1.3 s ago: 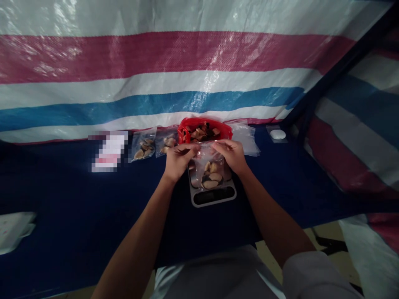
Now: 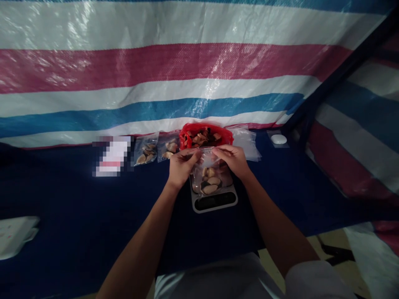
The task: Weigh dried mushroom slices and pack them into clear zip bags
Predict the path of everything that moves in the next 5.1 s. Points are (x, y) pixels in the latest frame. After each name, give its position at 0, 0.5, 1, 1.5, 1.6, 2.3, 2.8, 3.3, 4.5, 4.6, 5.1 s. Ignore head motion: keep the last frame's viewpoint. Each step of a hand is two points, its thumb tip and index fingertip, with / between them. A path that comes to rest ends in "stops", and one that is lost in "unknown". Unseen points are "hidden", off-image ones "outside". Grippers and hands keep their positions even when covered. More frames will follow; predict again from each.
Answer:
clear zip bag of mushroom slices: (209, 174) (209, 172) (207, 171) (201, 165) (195, 162) (149, 141) (141, 143) (143, 144) stops
left hand: (203, 152)/(202, 153) (200, 150)/(200, 150) (199, 148)/(198, 152) (191, 141)/(192, 150) (183, 138)/(186, 147) (147, 158)/(145, 142) (141, 157)/(145, 143) (149, 158)/(153, 146) (164, 164)/(166, 153) (170, 169)/(171, 158) (179, 177)/(178, 163)
right hand: (212, 151)/(210, 152) (212, 150)/(210, 151) (214, 148)/(213, 149) (207, 151)/(205, 147) (201, 155)/(200, 148) (156, 135)/(153, 134) (149, 140)/(146, 140) (163, 162)/(161, 155) (192, 160)/(186, 154) (204, 161)/(198, 154) (232, 167)/(229, 160)

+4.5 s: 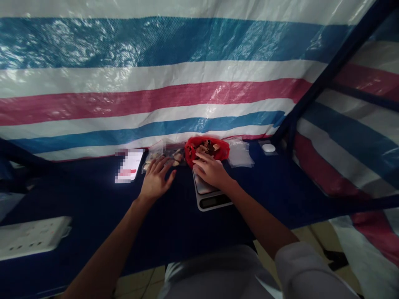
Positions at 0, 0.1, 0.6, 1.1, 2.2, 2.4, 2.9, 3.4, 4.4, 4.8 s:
clear zip bag: hidden hidden hidden hidden hidden (239, 150) (239, 152) (240, 153) (208, 164) (194, 158)
left hand: (174, 171)/(175, 162) (179, 174)/(180, 166) (186, 182)/(184, 171) (186, 183)/(185, 171) (188, 180)/(186, 168) stops
right hand: (197, 167)/(192, 162) (206, 168)/(201, 162) (231, 173)/(227, 166) (230, 174)/(227, 167) (234, 161)/(232, 157) (233, 162)/(231, 159) (238, 158)/(234, 157) (241, 155)/(238, 154) (215, 155)/(215, 156) (209, 144)/(202, 147)

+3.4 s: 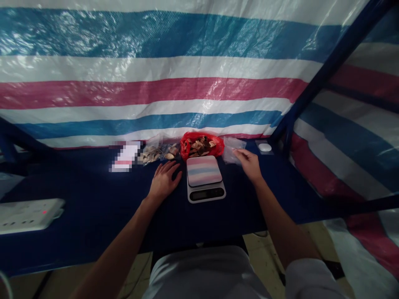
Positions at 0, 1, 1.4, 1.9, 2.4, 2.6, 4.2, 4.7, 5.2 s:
clear zip bag: (234, 149) (200, 158) (188, 151) (189, 152) (181, 158) (184, 156) (189, 162) (194, 157) (195, 156)
right hand: (234, 151)/(232, 151) (207, 148)/(207, 150) (202, 138)/(196, 141) (192, 138)/(192, 138) (193, 142)/(192, 142) (193, 146)/(192, 145) (197, 148)/(196, 150) stops

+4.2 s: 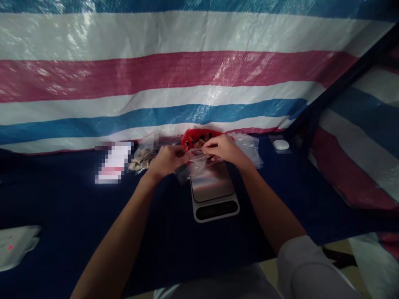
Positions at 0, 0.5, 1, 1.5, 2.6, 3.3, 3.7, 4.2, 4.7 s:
clear zip bag: (192, 167) (198, 161) (199, 160) (198, 160) (195, 157) (181, 155) stops
right hand: (202, 151)/(201, 153) (204, 150)/(201, 150) (201, 149)/(199, 150) (197, 148)/(196, 148) (199, 147)/(196, 144) (208, 148)/(205, 147) (205, 145)/(201, 142) (202, 142)/(201, 142) (202, 140)/(201, 140)

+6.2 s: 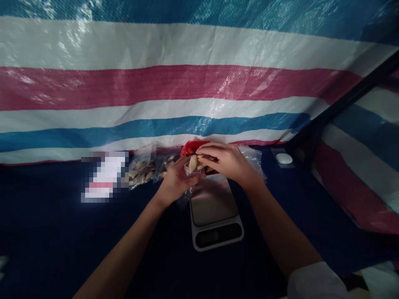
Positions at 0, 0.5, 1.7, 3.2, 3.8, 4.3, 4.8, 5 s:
handful of dried mushroom slices: (196, 164) (192, 168) (194, 169) (191, 171) (192, 167) (195, 169) (190, 173) (192, 168)
left hand: (204, 174)/(201, 161) (205, 174)/(201, 161) (205, 175)/(198, 158) (204, 174)/(199, 156) (205, 173)/(196, 154) (193, 165)/(195, 154) (189, 161)/(192, 164) (188, 156)/(191, 158)
right hand: (201, 156)/(190, 157) (196, 163)/(187, 163) (203, 164)/(198, 159) (199, 168)/(194, 167) (202, 167)/(198, 169) (201, 166)/(199, 166) (199, 166)/(197, 166) (195, 168)/(196, 170)

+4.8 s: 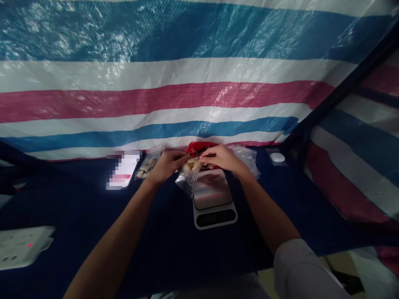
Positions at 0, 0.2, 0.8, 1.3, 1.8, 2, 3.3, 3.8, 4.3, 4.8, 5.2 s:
clear zip bag: (188, 174) (189, 170) (194, 169) (190, 167) (189, 176) (188, 178) (190, 171) (183, 166) (190, 170) (189, 171) (184, 169)
handful of dried mushroom slices: (192, 166) (193, 162) (194, 161) (191, 159) (191, 165) (190, 166) (192, 166) (185, 164) (185, 168) (184, 172) (184, 175)
left hand: (192, 156)/(194, 159) (190, 152)/(193, 154) (193, 160)/(191, 147) (198, 167)/(190, 149) (201, 170)/(200, 152) (201, 170)/(199, 152) (190, 156)/(190, 159) (184, 148)/(183, 154) (201, 178)/(193, 146) (200, 169)/(193, 151) (192, 165)/(189, 152)
right hand: (200, 161)/(198, 161) (196, 162)/(197, 164) (197, 158)/(197, 161) (200, 155)/(199, 157) (195, 161)/(190, 166) (194, 163)/(189, 167) (198, 161)/(197, 164) (193, 167)/(189, 163) (199, 157)/(197, 161) (195, 164)/(193, 167) (211, 158)/(208, 156)

